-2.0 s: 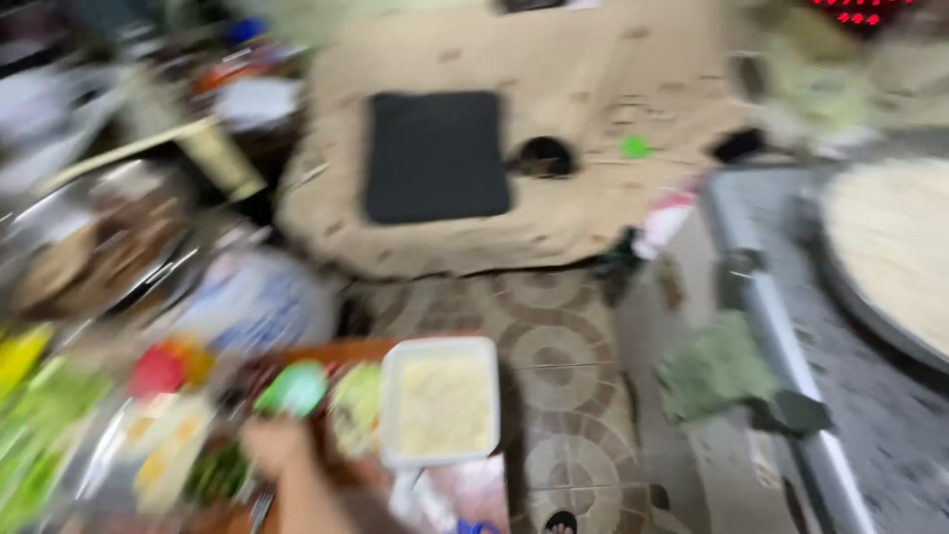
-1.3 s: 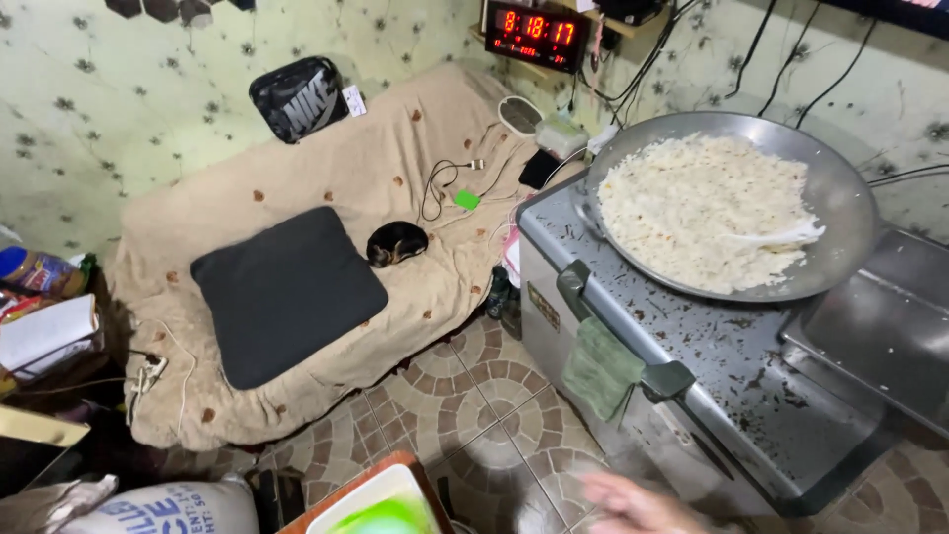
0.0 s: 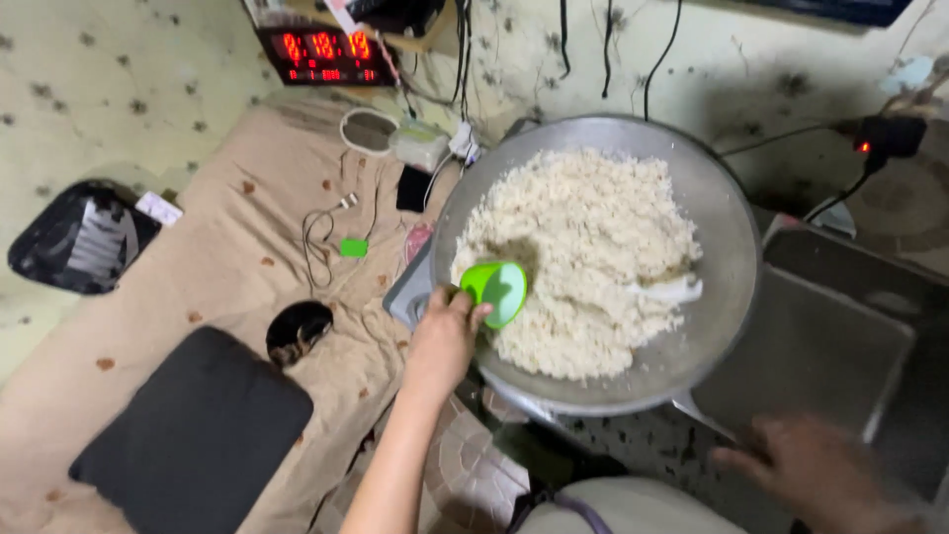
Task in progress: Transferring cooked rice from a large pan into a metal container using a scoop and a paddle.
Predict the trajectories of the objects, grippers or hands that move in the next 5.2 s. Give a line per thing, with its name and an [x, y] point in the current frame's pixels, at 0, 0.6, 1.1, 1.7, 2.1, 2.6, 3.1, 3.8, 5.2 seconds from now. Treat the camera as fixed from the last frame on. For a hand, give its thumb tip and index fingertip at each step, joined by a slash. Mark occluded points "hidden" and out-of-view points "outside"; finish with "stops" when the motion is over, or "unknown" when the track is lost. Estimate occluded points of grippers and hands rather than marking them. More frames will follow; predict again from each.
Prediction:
green plastic scoop cup: [494, 292] [544, 257] [559, 269] [573, 272] [577, 273] [637, 250] [834, 328] [720, 229] [549, 237]
white plastic rice paddle: [661, 291] [663, 249] [670, 270] [615, 272] [595, 272] [770, 237] [881, 351] [820, 398] [613, 242]
left hand: [488, 309]/[468, 316] [528, 266]/[526, 273] [573, 257]/[564, 273] [576, 251]/[567, 272] [582, 263]/[572, 275] [614, 251]/[608, 241] [812, 354]/[798, 338] [698, 250]/[697, 262] [558, 241]/[549, 257]
right hand: [713, 454]/[763, 469] [690, 269]/[713, 256] [666, 272]/[675, 275] [626, 336]/[624, 349] [612, 338]/[603, 353] [826, 289]/[794, 295] [909, 393]/[883, 408] [847, 437]/[827, 456] [612, 265]/[621, 261]

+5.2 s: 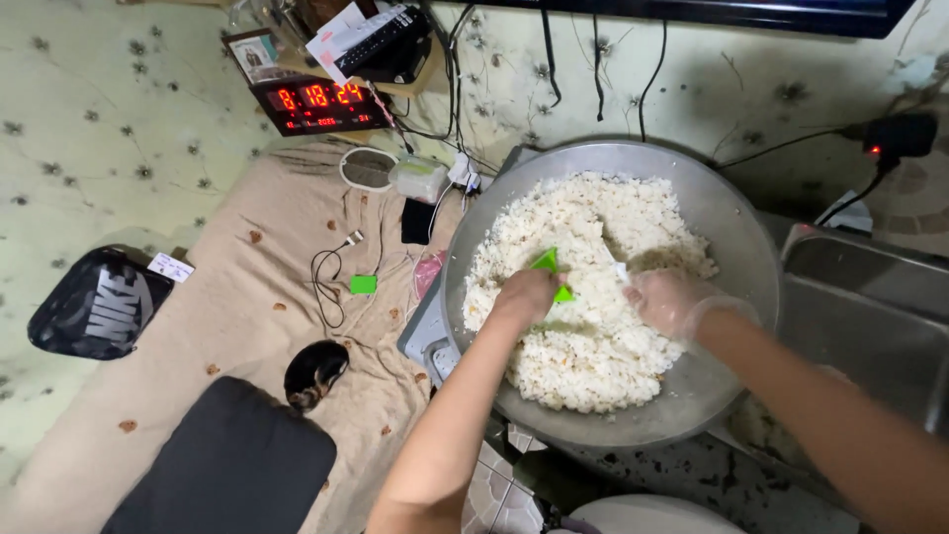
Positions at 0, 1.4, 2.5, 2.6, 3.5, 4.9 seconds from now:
green plastic scoop cup: [553, 276] [864, 351] [539, 313] [519, 318] [584, 364] [823, 323]
white plastic rice paddle: [620, 271] [900, 387] [877, 338] [825, 313] [675, 342] outside
left hand: [563, 281]/[556, 294] [840, 394]/[843, 344] [523, 335]/[514, 334] [517, 356]/[494, 334] [609, 366]/[595, 391] [820, 373]/[824, 371]
right hand: [622, 297]/[630, 290] [906, 418]/[903, 424] outside [908, 363]/[887, 353] [671, 368]/[671, 360] outside

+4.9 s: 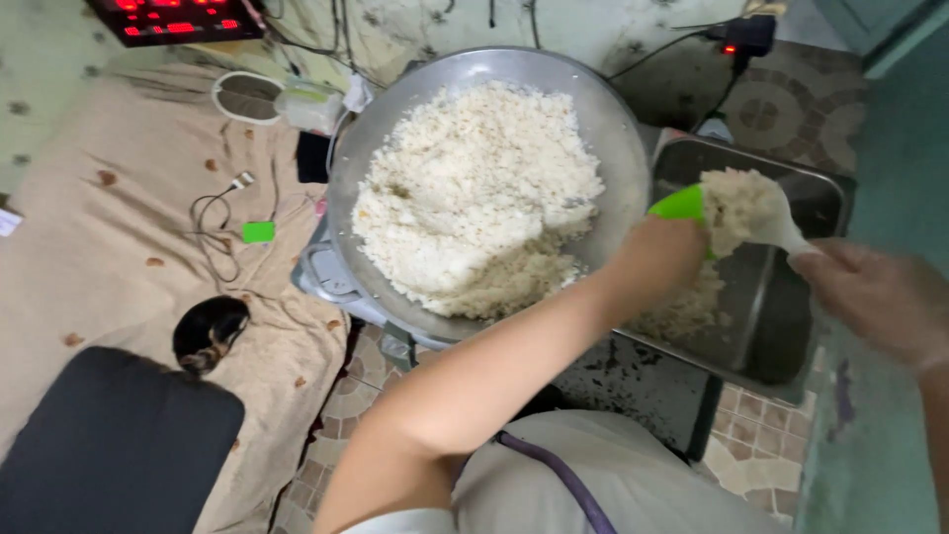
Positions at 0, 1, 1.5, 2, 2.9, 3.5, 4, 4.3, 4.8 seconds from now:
green plastic scoop cup: [684, 215] [703, 170] [400, 226] [411, 247] [480, 241] [496, 216] [701, 191] [690, 219] [702, 156]
white plastic rice paddle: [776, 223] [736, 278] [722, 192] [564, 209] [546, 241] [577, 190] [775, 247] [769, 260] [706, 291]
left hand: [680, 260]/[684, 260] [683, 200]/[666, 225] [392, 251]/[379, 255] [421, 282]/[410, 288] [495, 253]/[493, 270] [514, 230]/[512, 250] [704, 231]/[701, 228] [687, 256]/[681, 237] [673, 202]/[665, 194]
right hand: [798, 251]/[798, 263] [763, 317]/[761, 321] [793, 234]/[774, 233] [590, 235]/[602, 243] [543, 275]/[541, 265] [594, 246]/[601, 229] [788, 272]/[795, 277] [779, 295]/[779, 292] [744, 318]/[731, 338]

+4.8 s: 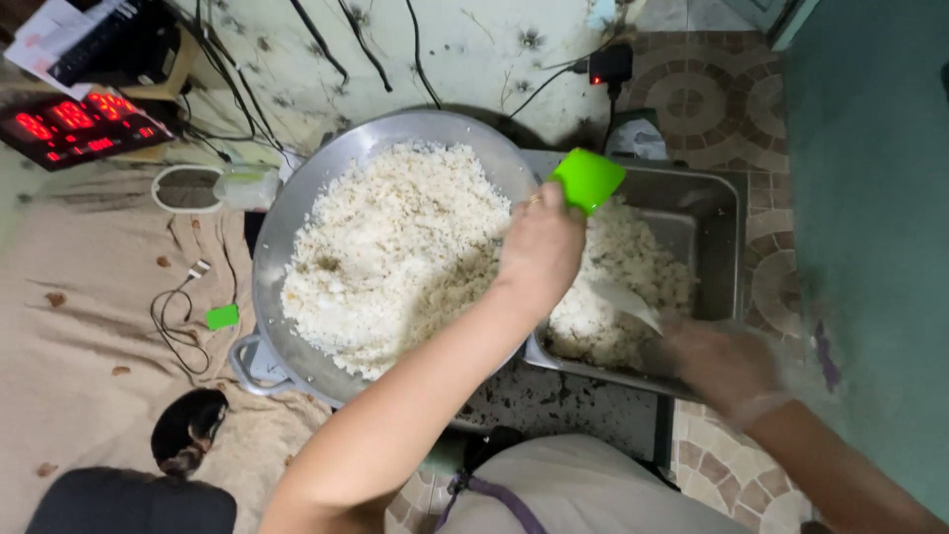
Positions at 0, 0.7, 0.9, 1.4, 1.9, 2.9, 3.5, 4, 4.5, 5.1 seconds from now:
green plastic scoop cup: [587, 179] [476, 202] [411, 235] [385, 323] [420, 328] [525, 227] [590, 246] [587, 215] [573, 218] [561, 211]
white plastic rice paddle: [626, 303] [661, 215] [615, 225] [519, 244] [472, 293] [594, 207] [675, 270] [678, 306] [605, 308] [636, 267]
left hand: [571, 227]/[565, 219] [466, 235]/[469, 268] [403, 266]/[412, 277] [391, 356]/[388, 353] [431, 334]/[423, 354] [514, 230]/[517, 255] [580, 284]/[575, 255] [557, 267]/[559, 248] [574, 262]/[557, 263] [561, 242]/[552, 261]
right hand: [663, 324]/[659, 344] [668, 242]/[666, 271] [662, 274]/[672, 302] [531, 250]/[558, 248] [488, 322]/[489, 324] [608, 225]/[648, 250] [690, 296]/[692, 289] [734, 353]/[729, 341] [656, 335]/[655, 327] [675, 290]/[670, 273]

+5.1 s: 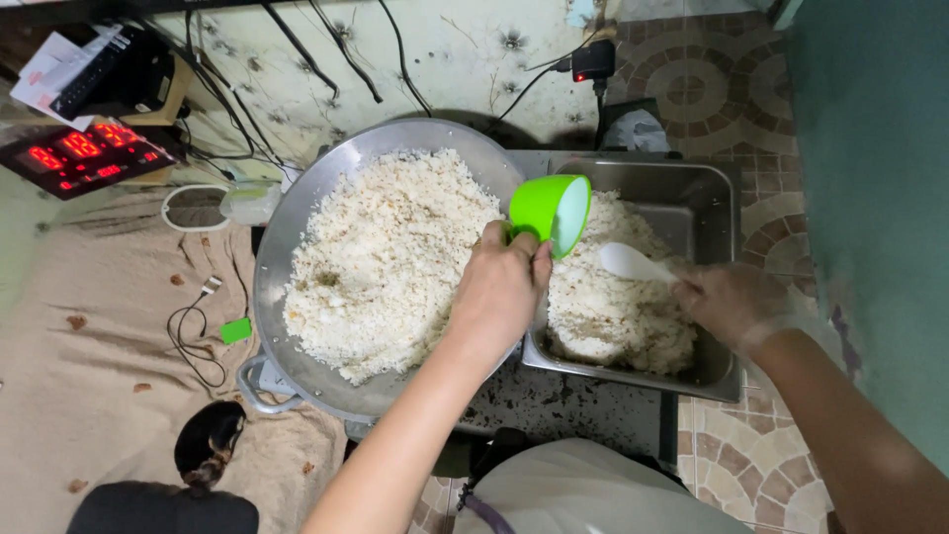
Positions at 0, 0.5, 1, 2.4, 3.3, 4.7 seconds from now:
green plastic scoop cup: [550, 214] [448, 224] [307, 297] [377, 322] [605, 193] [327, 323]
white plastic rice paddle: [635, 264] [676, 212] [608, 174] [424, 294] [674, 233] [590, 217]
left hand: [550, 246]/[544, 264] [448, 256]/[443, 274] [320, 314]/[309, 308] [381, 311]/[378, 311] [614, 235]/[611, 210] [323, 350]/[318, 349]
right hand: [675, 285]/[670, 267] [715, 233]/[721, 241] [666, 208]/[667, 208] [445, 311]/[439, 306] [695, 259]/[706, 263] [647, 237]/[644, 238]

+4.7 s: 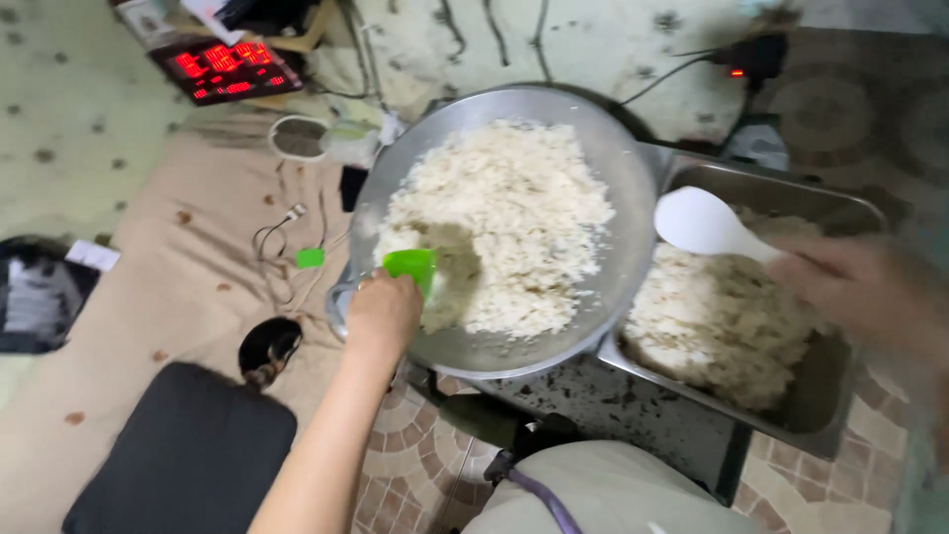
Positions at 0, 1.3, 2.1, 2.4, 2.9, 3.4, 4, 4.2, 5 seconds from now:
green plastic scoop cup: [411, 271] [485, 272] [678, 194] [733, 217] [698, 186] [613, 226] [419, 278] [390, 266] [433, 246]
white plastic rice paddle: [712, 227] [523, 265] [758, 196] [796, 253] [773, 270] [783, 288] [787, 267] [728, 220] [563, 201]
left hand: [402, 296]/[397, 294] [494, 275]/[490, 294] [671, 200]/[664, 208] [723, 259]/[721, 247] [697, 219]/[665, 242] [589, 262]/[581, 278] [418, 303]/[410, 310] [402, 299]/[399, 297] [436, 271]/[424, 269]
right hand: [775, 262]/[767, 263] [534, 281]/[544, 280] [772, 233]/[793, 249] [818, 293]/[821, 291] [800, 290]/[808, 372] [810, 345]/[811, 309] [823, 307]/[830, 307] [780, 283]/[776, 258] [583, 219]/[596, 240]

